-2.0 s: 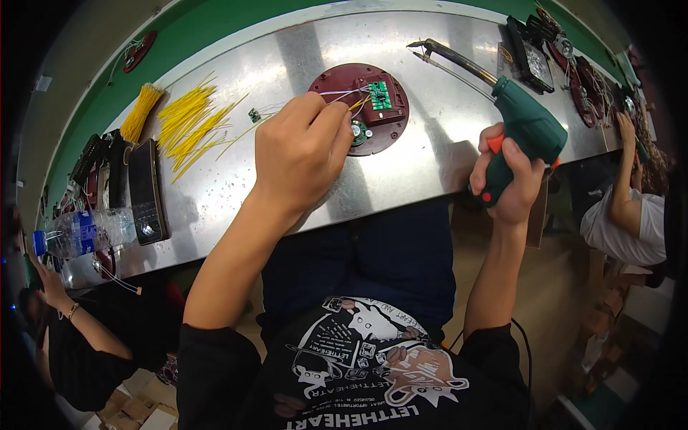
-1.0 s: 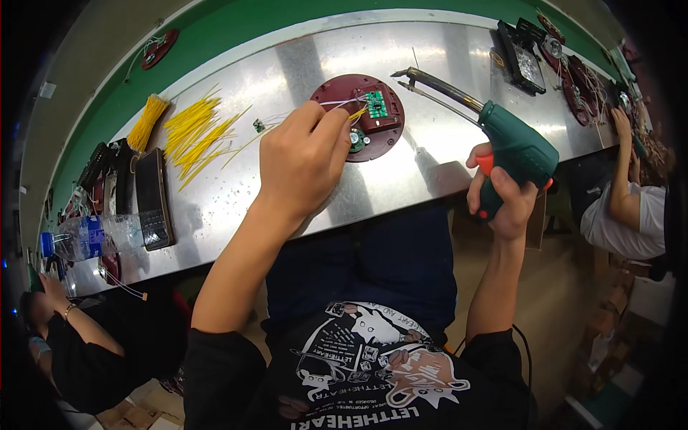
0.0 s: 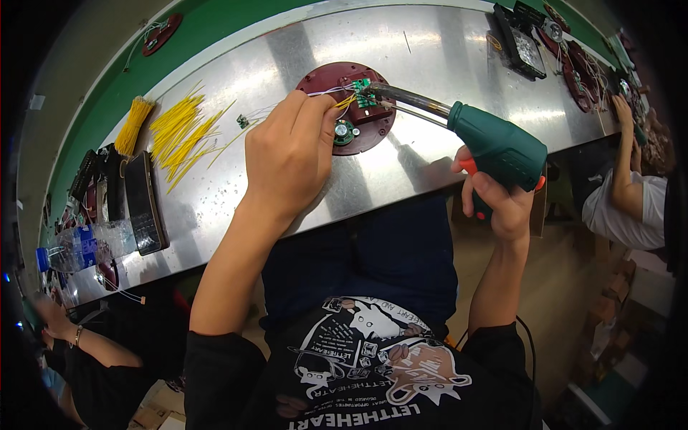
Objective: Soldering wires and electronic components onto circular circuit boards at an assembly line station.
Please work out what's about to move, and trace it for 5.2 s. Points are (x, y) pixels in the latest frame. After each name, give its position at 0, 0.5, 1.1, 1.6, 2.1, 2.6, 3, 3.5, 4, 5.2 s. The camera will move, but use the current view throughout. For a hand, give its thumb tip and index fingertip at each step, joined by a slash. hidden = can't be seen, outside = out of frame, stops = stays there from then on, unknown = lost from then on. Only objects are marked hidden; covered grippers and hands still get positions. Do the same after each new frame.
green soldering gun: (492, 142) (496, 138) (502, 122) (525, 96) (521, 97) (515, 94) (502, 89) (518, 102) (543, 115) (511, 100)
maroon disc with circuit board: (345, 107) (345, 107) (345, 107) (345, 107) (345, 107) (345, 107) (345, 107) (360, 111) outside outside
maroon disc with circuit board: (161, 34) (161, 34) (161, 34) (161, 34) (161, 34) (161, 34) (161, 34) (161, 34) (161, 34) outside
left hand: (334, 112)/(331, 106) (335, 112)/(331, 106) (336, 112)/(332, 106) (336, 112)/(332, 106) (336, 114)/(333, 106) (335, 119)/(334, 108) (237, 89)/(234, 75) (338, 113)/(328, 71) outside outside
right hand: (475, 177)/(465, 137) (480, 175)/(470, 135) (491, 155)/(471, 129) (514, 115)/(488, 103) (511, 115)/(484, 106) (504, 113)/(481, 110) (482, 106)/(470, 118) (497, 101)/(480, 113) (522, 112)/(503, 117) (494, 99)/(474, 116)

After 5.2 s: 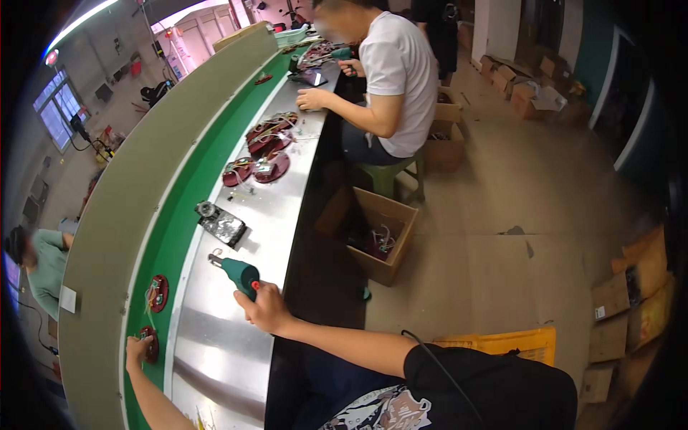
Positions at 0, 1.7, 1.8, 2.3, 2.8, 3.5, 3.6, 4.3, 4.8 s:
green soldering gun: (242, 275) (258, 317) (258, 319) (256, 318) (249, 309) (255, 316) (255, 316) (253, 314) (246, 303)
maroon disc with circuit board: (148, 344) (223, 369) stops
left hand: (150, 340)/(138, 341) (224, 375)/(220, 373) stops
right hand: (235, 293)/(247, 305) (273, 343)/(255, 322) (274, 344)/(257, 324) (273, 342)/(256, 323) (262, 334)/(250, 312) (270, 339)/(257, 322) (269, 340)/(258, 322) (267, 335)/(256, 320) (258, 325)/(254, 314)

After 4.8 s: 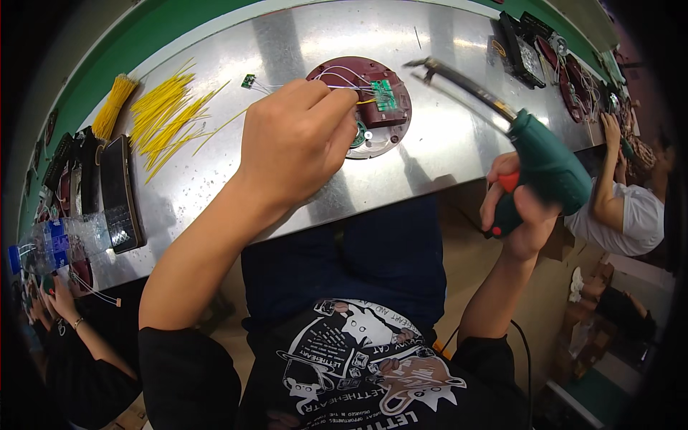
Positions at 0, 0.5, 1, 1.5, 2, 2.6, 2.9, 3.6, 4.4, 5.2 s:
green soldering gun: (546, 159) (533, 84) stops
left hand: (346, 113)/(346, 108) (346, 114)/(351, 104) (348, 109)/(345, 99) (258, 31)/(252, 35) (213, 76)/(213, 78) (246, 80)/(252, 73) (240, 81)/(251, 74) (229, 82)/(241, 78) (230, 77)/(241, 75) (236, 81)/(245, 78)
right hand: (525, 185)/(506, 153) (525, 95)/(496, 88) (517, 93)/(493, 88) (513, 92)/(490, 88) (521, 91)/(498, 83) (518, 95)/(498, 86) stops

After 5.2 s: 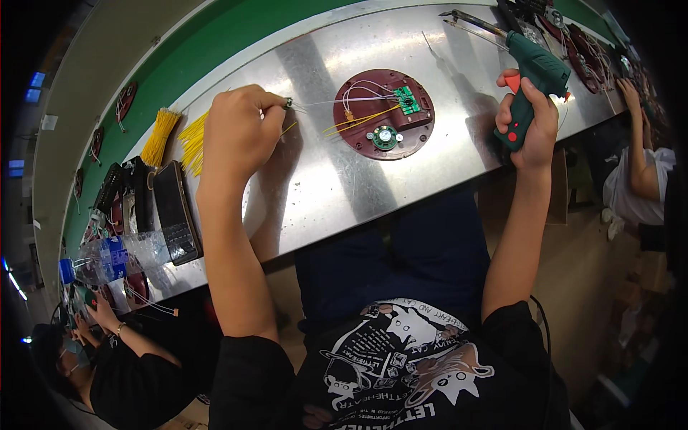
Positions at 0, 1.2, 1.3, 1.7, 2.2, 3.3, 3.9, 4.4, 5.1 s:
green soldering gun: (536, 64) (536, 62) (537, 65) (537, 65) (536, 65) (540, 68) (551, 76) (543, 69) (547, 70)
maroon disc with circuit board: (384, 114) (384, 114) (384, 114) (384, 114) (384, 114) (384, 114) (389, 111) outside outside
left hand: (273, 105)/(280, 102) (274, 106)/(279, 102) (273, 104)/(278, 101) (277, 102)/(281, 99) (277, 104)/(279, 106) (297, 105)/(294, 111) (407, 159)/(419, 111) (364, 115)/(366, 82) (371, 122)/(366, 101)
right hand: (527, 80)/(505, 74) (526, 80)/(504, 73) (527, 79)/(506, 72) (528, 81)/(506, 72) (529, 83)/(506, 78) (533, 84)/(513, 77) (540, 86)/(522, 77) (531, 83)/(514, 76) (534, 86)/(516, 77)

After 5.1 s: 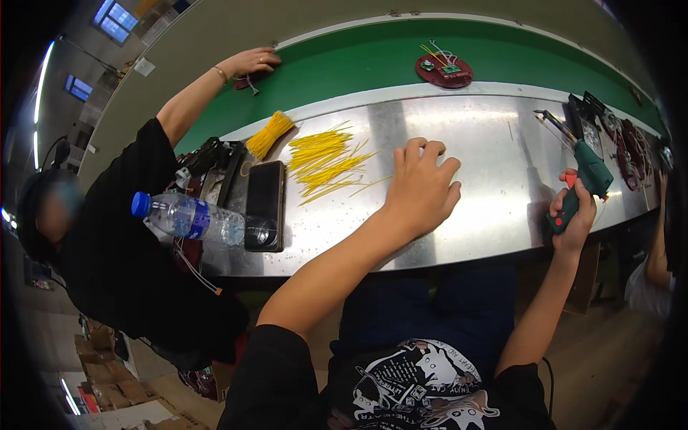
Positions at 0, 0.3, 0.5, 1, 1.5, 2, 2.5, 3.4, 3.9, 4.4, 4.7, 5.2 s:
maroon disc with circuit board: hidden hidden hidden hidden hidden (156, 152) (156, 152) (179, 137) (164, 108) (282, 89) (454, 196) (453, 191)
left hand: (453, 188)/(454, 170) (453, 188)/(453, 167) (466, 179)/(464, 147) (493, 116)/(472, 83) (285, 283)/(284, 284) (184, 245)/(170, 241) (192, 249)/(178, 245) (179, 137)/(172, 131) (153, 103)/(157, 100) (251, 45)/(260, 31) (433, 182)/(442, 174) (329, 139)/(325, 133)
right hand: (579, 182)/(567, 173) (579, 180)/(567, 171) (581, 181)/(570, 172) (580, 178)/(570, 169) (580, 175)/(568, 165) (574, 173)/(563, 162) (578, 174)/(566, 164) (591, 187)/(581, 177) (585, 181)/(576, 172) (574, 178)/(564, 175) (571, 173)/(560, 166) (573, 175)/(562, 167)

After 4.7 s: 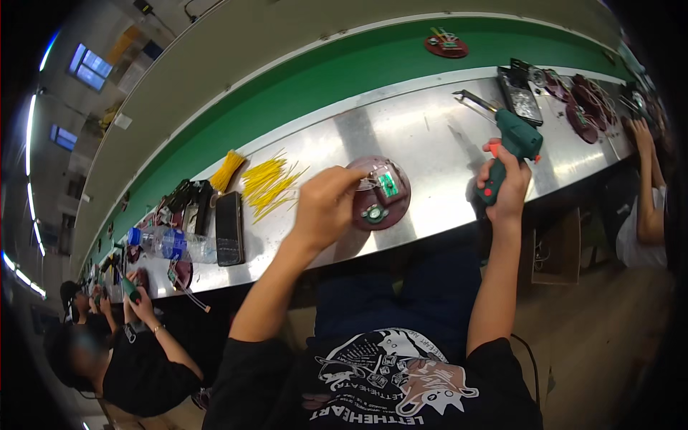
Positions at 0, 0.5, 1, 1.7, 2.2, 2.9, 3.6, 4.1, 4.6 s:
green soldering gun: (517, 134) (520, 135) (530, 135) (516, 181) (490, 207) (487, 203) (501, 165) (507, 170) (490, 208)
left hand: (354, 185)/(360, 176) (278, 164)/(275, 159) (283, 160)/(285, 160) (372, 189)/(371, 185) (371, 191)/(366, 195) (375, 190)/(368, 195) (376, 193)/(370, 194) (356, 183)/(358, 176) (376, 193)/(379, 184)
right hand: (504, 145)/(494, 142) (508, 147)/(497, 142) (522, 147)/(506, 140) (494, 206)/(489, 179) (471, 230)/(469, 201) (471, 231)/(467, 205) (489, 183)/(479, 176) (497, 186)/(483, 185) (474, 232)/(470, 205)

